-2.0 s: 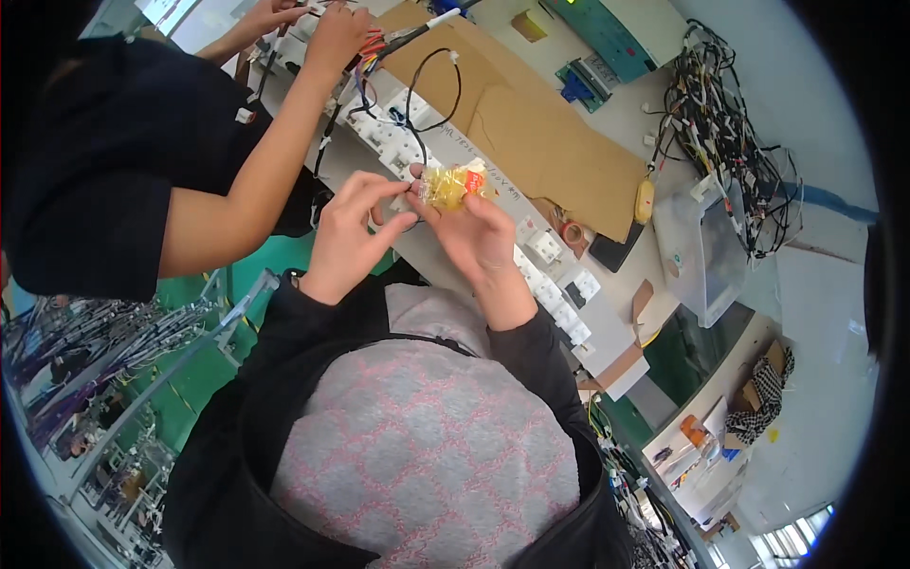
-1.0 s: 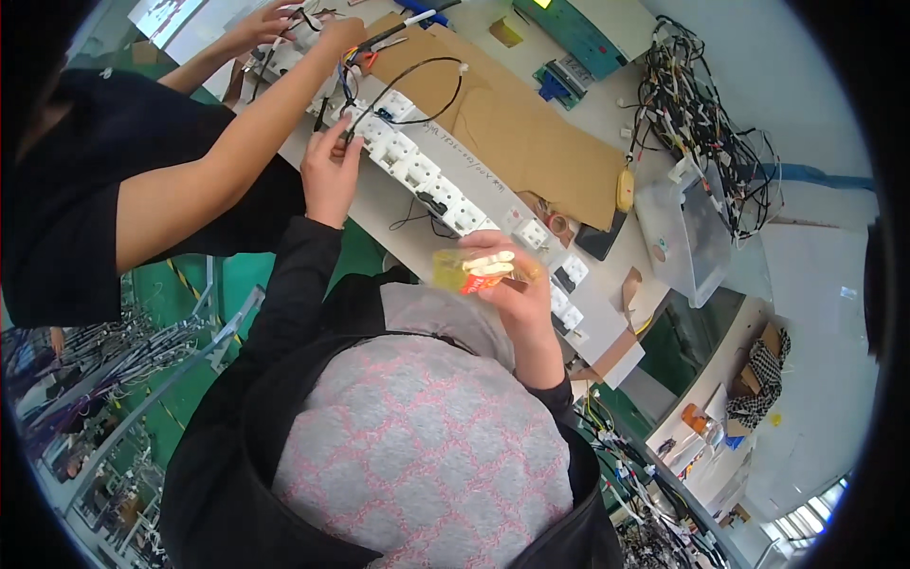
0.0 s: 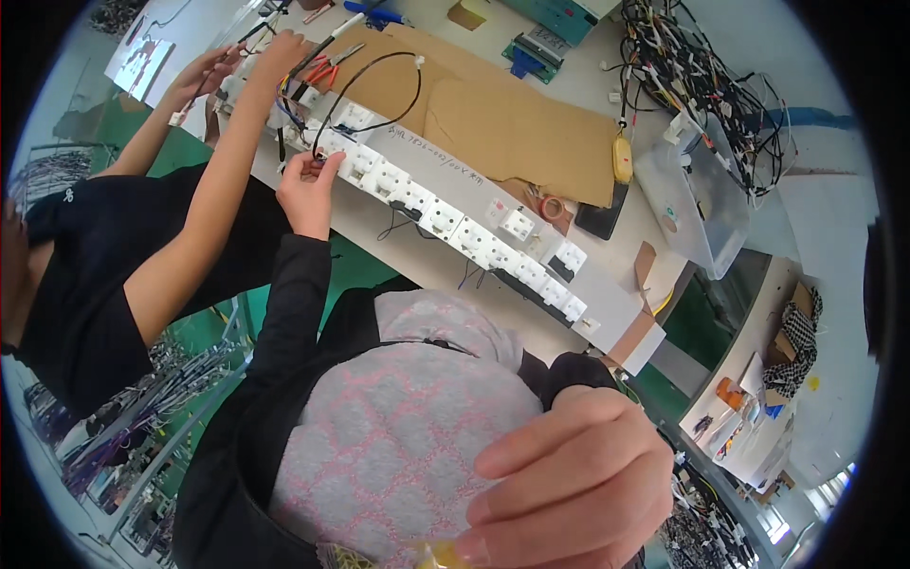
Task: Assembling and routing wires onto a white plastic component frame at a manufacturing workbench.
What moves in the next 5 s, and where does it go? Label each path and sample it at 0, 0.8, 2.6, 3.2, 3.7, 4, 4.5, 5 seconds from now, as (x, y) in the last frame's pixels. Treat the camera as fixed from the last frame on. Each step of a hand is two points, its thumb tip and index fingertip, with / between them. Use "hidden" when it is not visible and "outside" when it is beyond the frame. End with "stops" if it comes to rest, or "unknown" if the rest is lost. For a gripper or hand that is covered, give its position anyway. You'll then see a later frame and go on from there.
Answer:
yellow snack packet: (424, 558) (433, 562) (643, 537) (634, 261) stops
black and white wire harness with red tape: (282, 142) (282, 142) (281, 201) (388, 284) (402, 532) (342, 531) (282, 501) (273, 337)
left hand: (341, 152)/(326, 148) (337, 158)/(318, 152) (319, 252)/(323, 266) (360, 305)/(358, 318) (315, 345)/(343, 350) (380, 406)/(404, 361) (381, 376)/(391, 370) (373, 290)/(372, 284)
right hand: outside outside/(484, 557) (642, 528)/(651, 532) (633, 271)/(641, 262) (460, 393)/(440, 368) (442, 397)/(424, 402) (421, 366)/(421, 333) (393, 289)/(390, 277)

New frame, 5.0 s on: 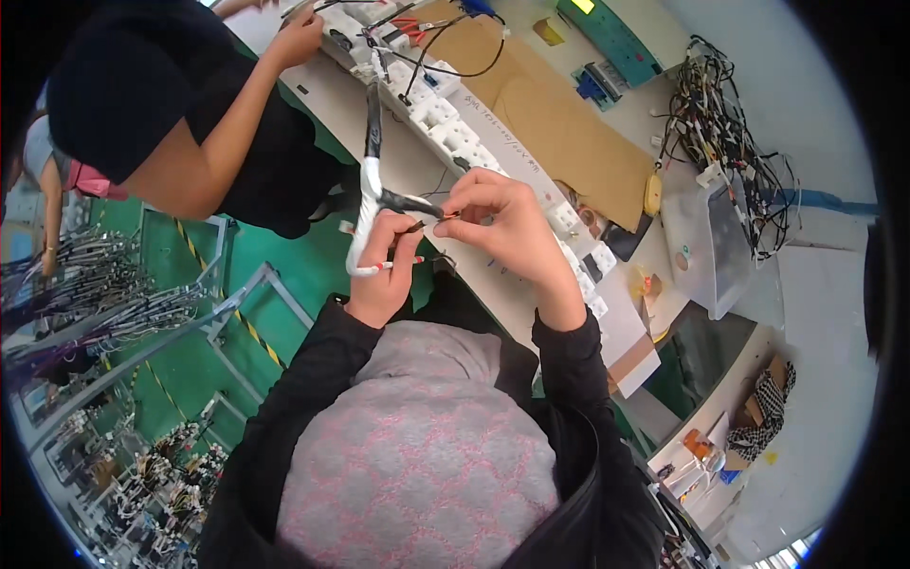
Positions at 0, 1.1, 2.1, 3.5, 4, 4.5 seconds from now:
black and white wire harness with red tape: (373, 178) (491, 229) (510, 89) (547, 154) (542, 146) (538, 152)
left hand: (421, 231)/(419, 226) (386, 249)/(383, 242) (462, 133)/(451, 159) (473, 241)/(469, 234) (487, 229)/(496, 220) (477, 202)/(484, 189)
right hand: (445, 232)/(446, 219) (442, 164)/(449, 160) (494, 183)/(503, 165) (480, 243)/(482, 233) (494, 257)/(500, 244) (509, 238)/(511, 226)

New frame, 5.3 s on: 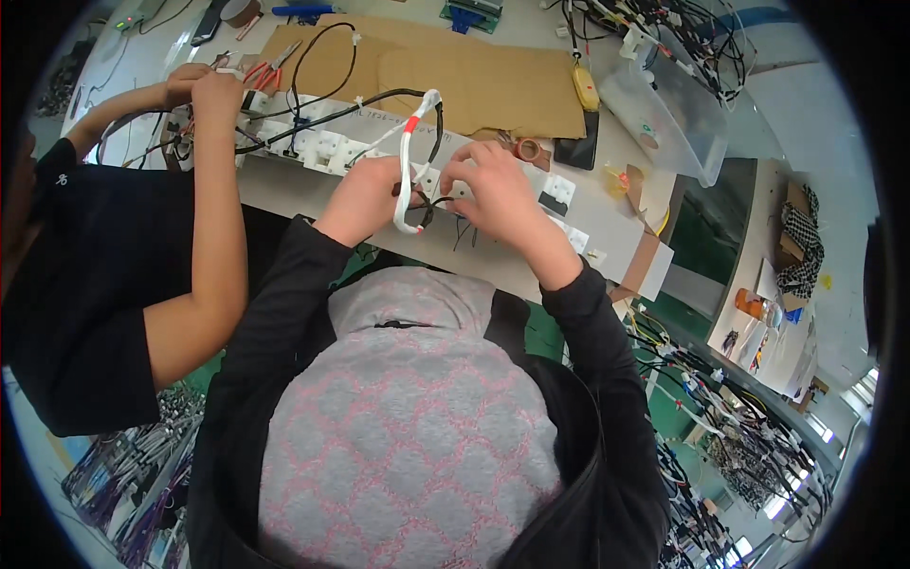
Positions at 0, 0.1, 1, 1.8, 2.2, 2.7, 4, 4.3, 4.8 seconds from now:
black and white wire harness with red tape: (427, 111) (426, 104) (433, 120) (412, 106) (440, 129) (425, 161) (436, 124) (440, 137) (446, 140)
left hand: (414, 197)/(411, 187) (412, 194)/(407, 185) (413, 202)/(405, 208) (343, 180)/(376, 190) (331, 264)/(315, 228) (299, 246)/(284, 226) (324, 157)/(316, 154) (316, 173)/(318, 187) (458, 307)/(460, 298)
right hand: (459, 204)/(456, 191) (458, 205)/(453, 187) (458, 208)/(451, 174) (352, 283)/(356, 273) (356, 136)/(338, 172) (321, 230)/(309, 187) (335, 161)/(345, 129) (341, 213)/(335, 173) (437, 244)/(427, 245)

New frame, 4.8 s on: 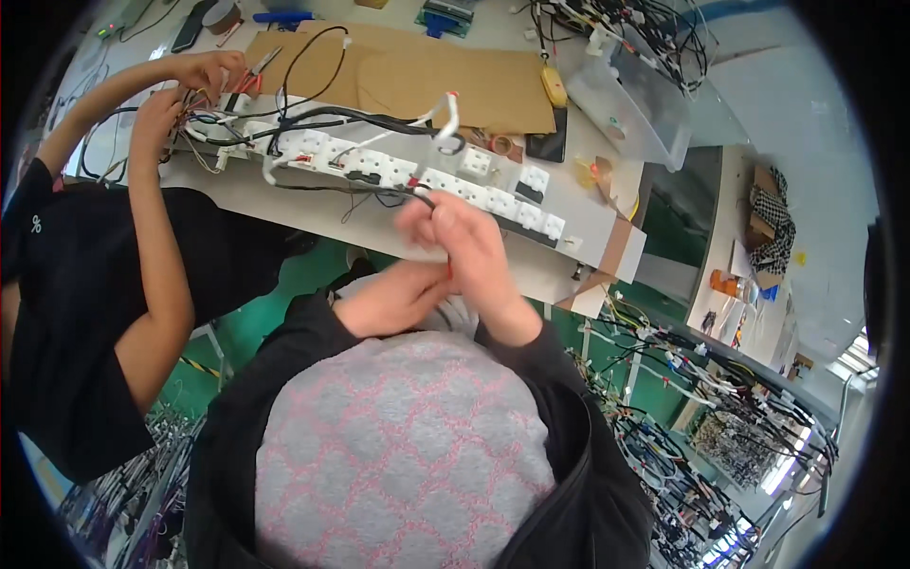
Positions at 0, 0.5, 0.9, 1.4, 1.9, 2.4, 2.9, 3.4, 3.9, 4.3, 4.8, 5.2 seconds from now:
black and white wire harness with red tape: (434, 135) (439, 132) (433, 118) (415, 115) (412, 124) (408, 123) (416, 122) (410, 138) (429, 126) (423, 135) (412, 136) (414, 128)
left hand: (448, 296)/(448, 288) (503, 205)/(504, 185) (503, 192)/(507, 193) (480, 189)/(480, 180) (466, 179)/(466, 173) (463, 183)/(465, 183) (462, 176)/(463, 172) (425, 274)/(425, 246) (366, 254)/(357, 230) (291, 191)/(259, 165) (315, 223)/(299, 198) (322, 229)/(311, 205)
right hand: (432, 227)/(419, 233) (539, 190)/(510, 204) (522, 194)/(506, 172) (500, 195)/(504, 158) (483, 165)/(485, 157) (483, 173)/(483, 161) (482, 172)/(480, 158) (479, 166)/(482, 160) (484, 159)/(488, 153) stops

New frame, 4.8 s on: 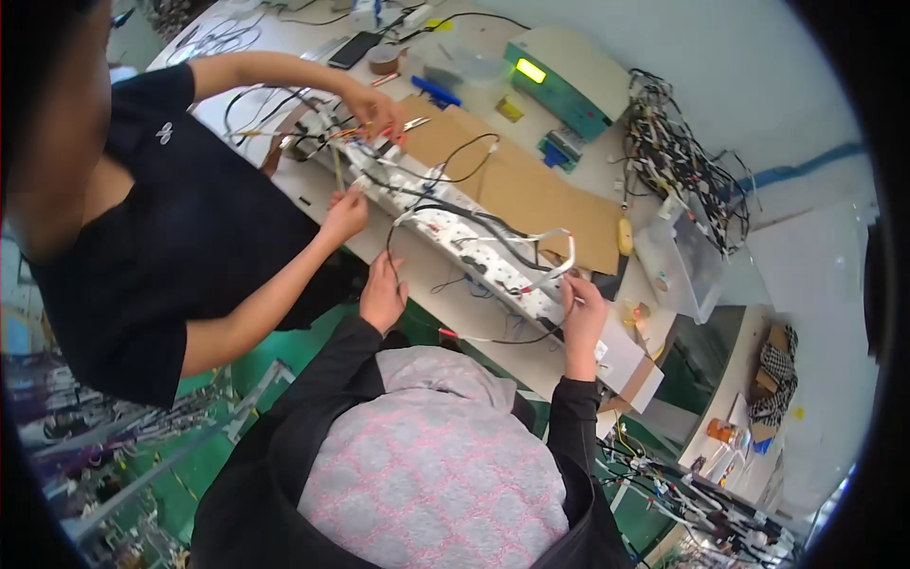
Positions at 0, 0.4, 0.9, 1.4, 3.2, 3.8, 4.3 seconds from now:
left hand: (409, 278)/(406, 251) (411, 286)/(412, 261) (436, 245)/(420, 212) (434, 259)/(435, 224) (473, 236)/(451, 196) (457, 225)/(429, 186) (456, 242)/(417, 198)

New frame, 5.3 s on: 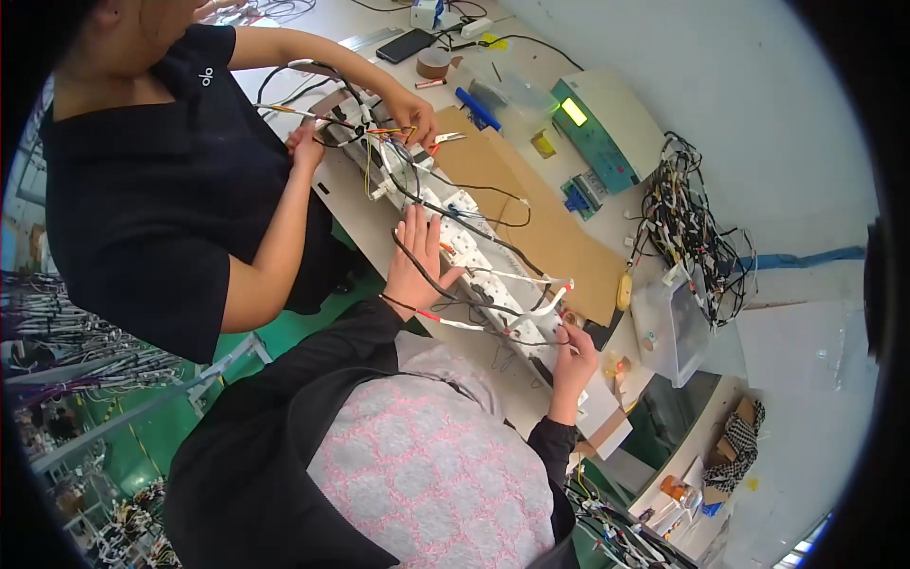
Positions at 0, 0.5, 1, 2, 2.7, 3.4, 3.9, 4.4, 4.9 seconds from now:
left hand: (465, 266)/(434, 215) (386, 293)/(372, 288) (451, 225)/(437, 197) (393, 223)/(379, 206) (375, 180)/(383, 199) (369, 176)/(381, 193) (368, 182)/(381, 196) (507, 346)/(502, 325) (500, 344)/(493, 331)

